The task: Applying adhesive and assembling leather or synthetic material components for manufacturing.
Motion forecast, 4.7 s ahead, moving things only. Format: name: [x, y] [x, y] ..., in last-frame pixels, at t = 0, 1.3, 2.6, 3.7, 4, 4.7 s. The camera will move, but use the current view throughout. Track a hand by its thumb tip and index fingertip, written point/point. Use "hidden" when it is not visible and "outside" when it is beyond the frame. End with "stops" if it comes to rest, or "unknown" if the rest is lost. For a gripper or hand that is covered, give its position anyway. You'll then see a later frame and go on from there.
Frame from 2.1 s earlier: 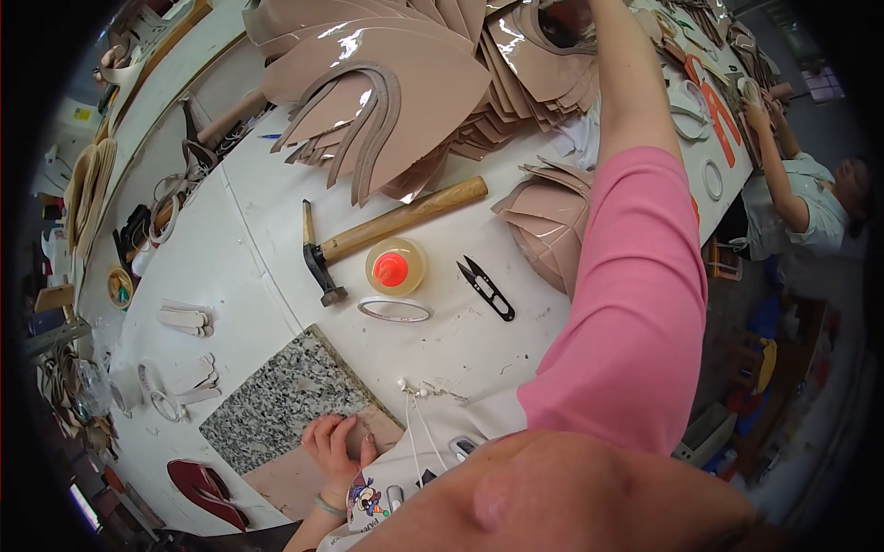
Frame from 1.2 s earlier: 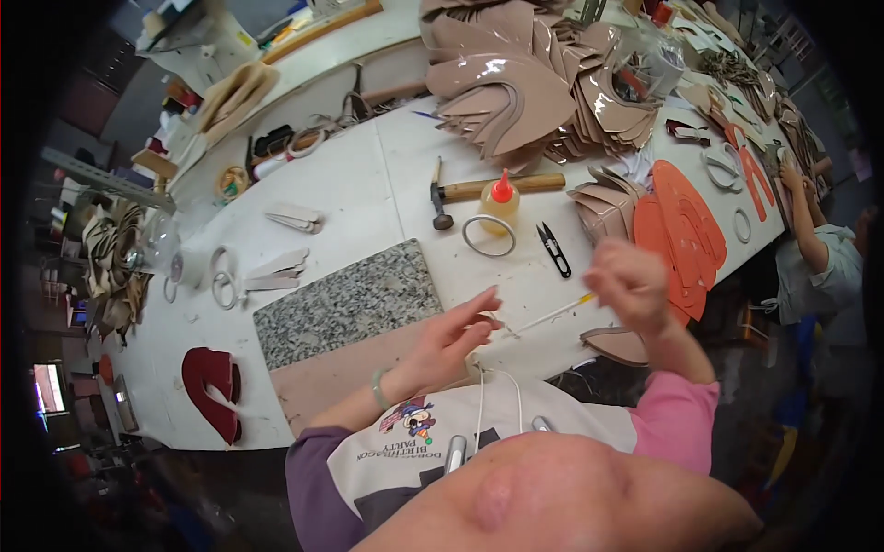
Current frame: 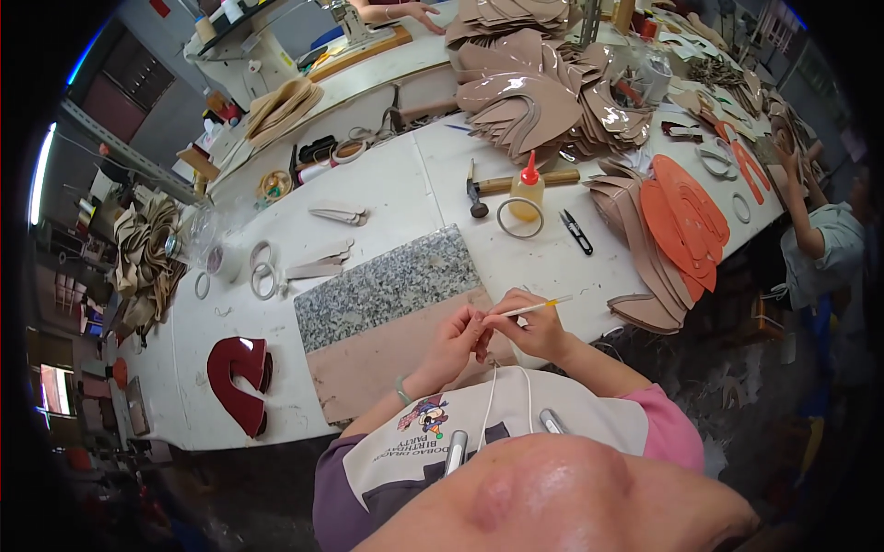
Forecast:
white marking pen with yellow band: [532, 306] [534, 288] [680, 224] [684, 245] [690, 233] [537, 296]
stack of orange templates: [685, 218] [685, 218] [678, 214] [678, 224] [681, 219] [500, 195]
left hand: [484, 317]/[489, 327] [397, 240]/[396, 241] [399, 240]/[398, 233] [395, 235]/[395, 230] [394, 236]/[394, 231] [508, 332]/[513, 275]
right hand: [492, 321]/[489, 316] [504, 295]/[503, 297] [669, 220]/[684, 213] [666, 260]/[684, 238] [672, 243]/[685, 230] [516, 306]/[526, 271]

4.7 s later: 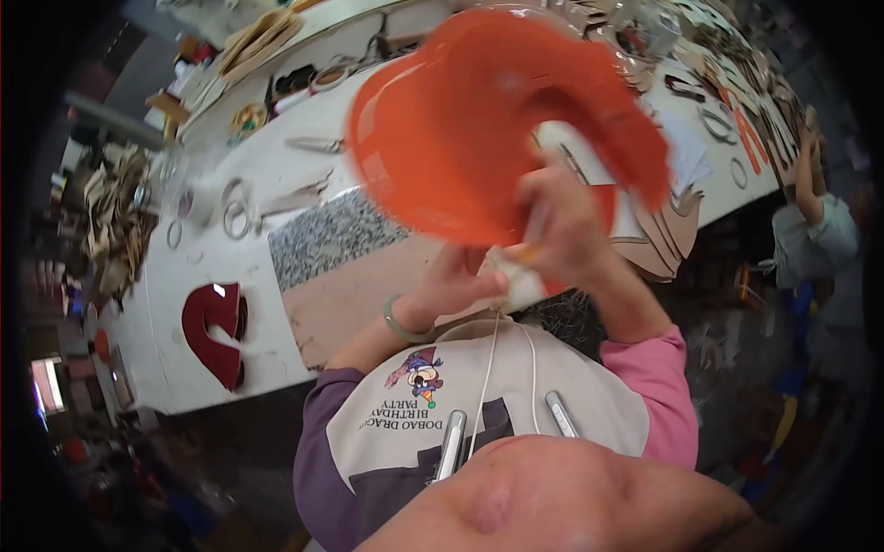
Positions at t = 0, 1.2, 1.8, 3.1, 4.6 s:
white marking pen with yellow band: [533, 232] [449, 203] hidden [448, 170] [411, 211]
stack of orange templates: [490, 124] [311, 263] [310, 183] [318, 273] [312, 260]
orange U-shaped template with oval hole: hidden hidden [264, 237] [361, 215] hidden
left hand: [503, 270]/[508, 207] [286, 297]/[300, 278] [275, 291]/[306, 277] [331, 301]/[329, 274] [327, 285]/[322, 264]
right hand: [509, 243]/[522, 203] [409, 214]/[400, 186] [437, 143]/[437, 121] [404, 158]/[409, 150] [385, 222]/[381, 175]

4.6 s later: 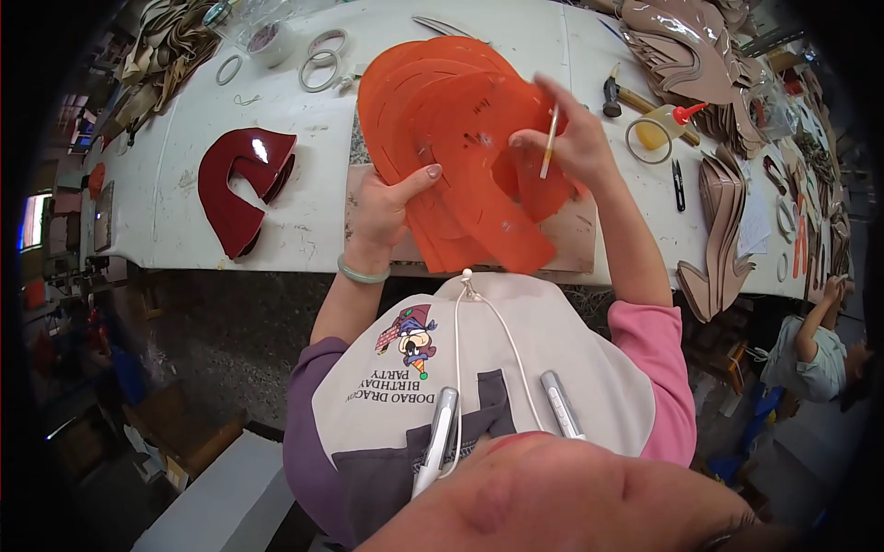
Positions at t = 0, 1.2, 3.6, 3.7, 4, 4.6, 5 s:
white marking pen with yellow band: [550, 141] [656, 167] [564, 111] [566, 113] [607, 111] [551, 138] [550, 139]
stack of orange templates: [449, 131] [412, 99] [428, 79] [428, 79] [387, 66] [371, 97] [368, 108]
orange arch template with dashed slots: hidden hidden [448, 46] [448, 49] [526, 4] hidden hidden
left hand: [428, 168]/[431, 144] [374, 135]/[375, 109] [411, 116]/[418, 96] [412, 117]/[419, 97] [394, 123]/[406, 100] [391, 127]/[398, 112] [388, 127]/[398, 113]
right hand: [518, 137]/[536, 91] [614, 146]/[622, 124] [527, 86]/[542, 71] [528, 88]/[543, 74] [594, 79]/[601, 72] [524, 117]/[530, 102] [531, 120]/[535, 106]

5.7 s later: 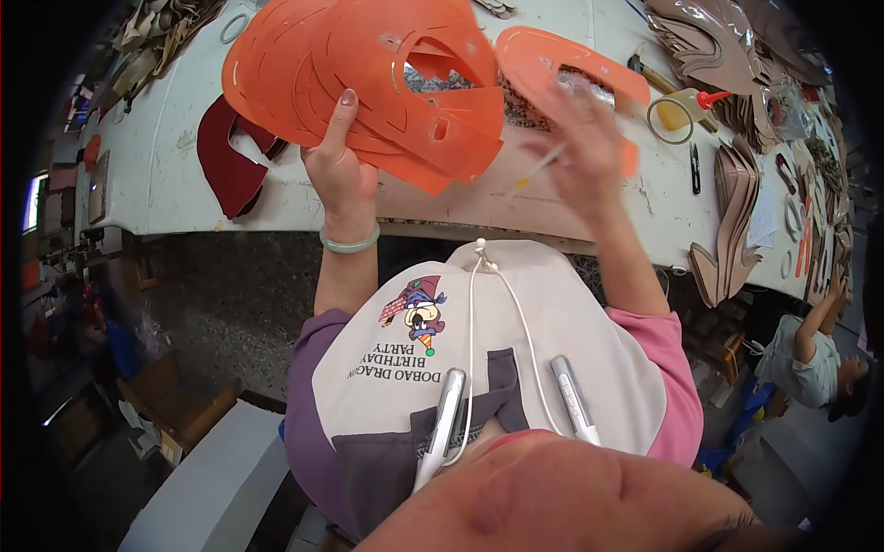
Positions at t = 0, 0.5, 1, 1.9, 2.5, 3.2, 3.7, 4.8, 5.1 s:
white marking pen with yellow band: [539, 168] [611, 145] [657, 148] [579, 64] hidden hidden hidden [695, 178] [640, 177]
stack of orange templates: [318, 76] [259, 98] [228, 115] [244, 93] [361, 68] [291, 117] [173, 170] [180, 165] [180, 165]
orange U-shaped template with oval hole: [370, 48] hidden hidden hidden hidden outside [523, 54] [654, 68] [690, 59]
orange arch template with dashed slots: hidden outside outside [513, 50] hidden hidden hidden hidden hidden
dark red U-shaped leather piece: [214, 131] [214, 131] [214, 131] [214, 131] [214, 131] [214, 131] [214, 131] [244, 46] [472, 86]
left hand: [344, 99]/[330, 79] [251, 154]/[264, 124] [217, 180]/[229, 146] [201, 173]/[226, 128] [305, 86]/[354, 55] [232, 157]/[255, 128] [156, 182]/[153, 192] [231, 107]/[214, 92] [439, 88]/[425, 62]
right hand: [536, 137]/[538, 95] [564, 105]/[548, 81] [630, 103]/[613, 82] [579, 60]/[583, 54] outside [579, 51]/[568, 40] [596, 116]/[591, 110] [679, 145]/[676, 132] [648, 145]/[662, 112]

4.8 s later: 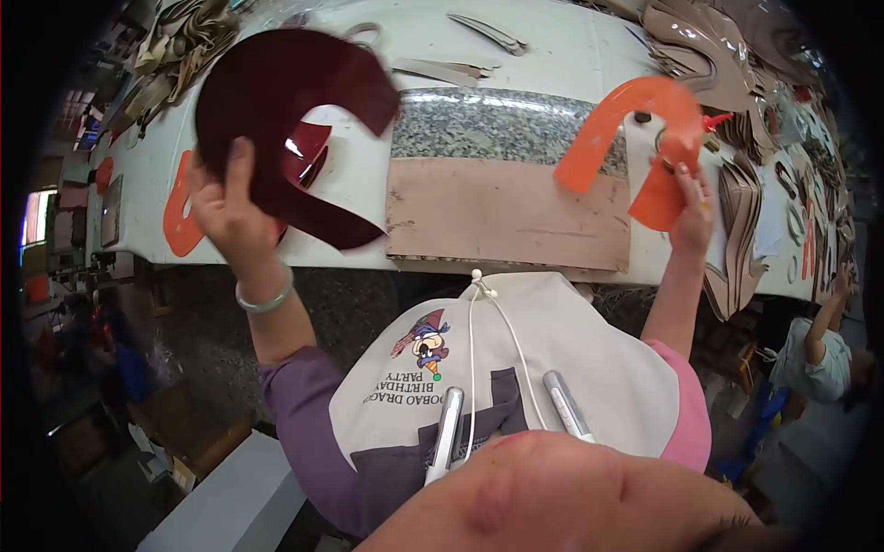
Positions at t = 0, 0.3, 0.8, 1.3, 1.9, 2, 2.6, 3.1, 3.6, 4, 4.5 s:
white marking pen with yellow band: [702, 201] [647, 208] [564, 178] [490, 158] [566, 129] [588, 123] [532, 151] [526, 152] [609, 112] [561, 141] [512, 108]
orange U-shaped template with oval hole: [656, 94] [689, 83] [427, 60] [426, 86] [491, 78] [502, 67] [479, 116] [480, 119] [483, 120] hidden hidden
dark red U-shaped leather piece: [262, 83] [482, 124] [487, 123] [487, 123] [487, 123] [487, 123] hidden hidden hidden hidden hidden
left hand: [250, 143]/[233, 126] [451, 127]/[437, 100] [444, 91]/[465, 75] [412, 61]/[428, 47] [422, 100]/[437, 94] [431, 100]/[429, 81] [443, 176]/[424, 136] [452, 234]/[444, 177] [451, 234]/[442, 175] unknown
right hand: [684, 171]/[681, 157] [654, 175]/[666, 140] [550, 145]/[560, 109] [495, 104]/[512, 62] [549, 106]/[545, 99] [564, 94]/[554, 87] [534, 130]/[536, 122] [529, 131]/[535, 121] [554, 114]/[545, 108] [533, 138]/[532, 127] [487, 121]/[488, 119]

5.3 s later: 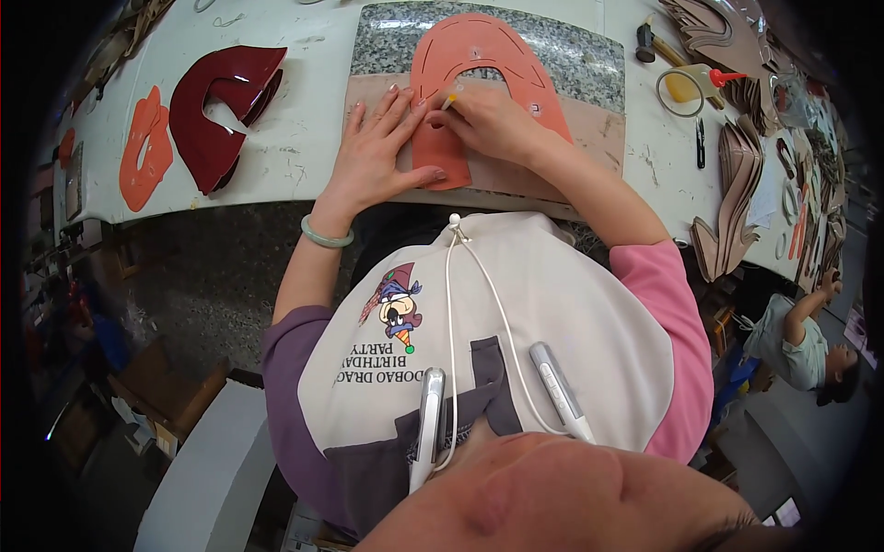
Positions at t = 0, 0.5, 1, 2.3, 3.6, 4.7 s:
white marking pen with yellow band: [449, 103] [554, 81] [560, 97] hidden [496, 51] [434, 95]
orange U-shaped template with oval hole: hidden [472, 42] hidden outside [434, 35] hidden
dark red U-shaped leather piece: [200, 75] [200, 75] [200, 75] [185, 64] hidden hidden
right hand: [441, 120]/[444, 113] [524, 92]/[522, 90] [543, 101]/[543, 98] outside [473, 34]/[478, 18] [426, 117]/[429, 110]

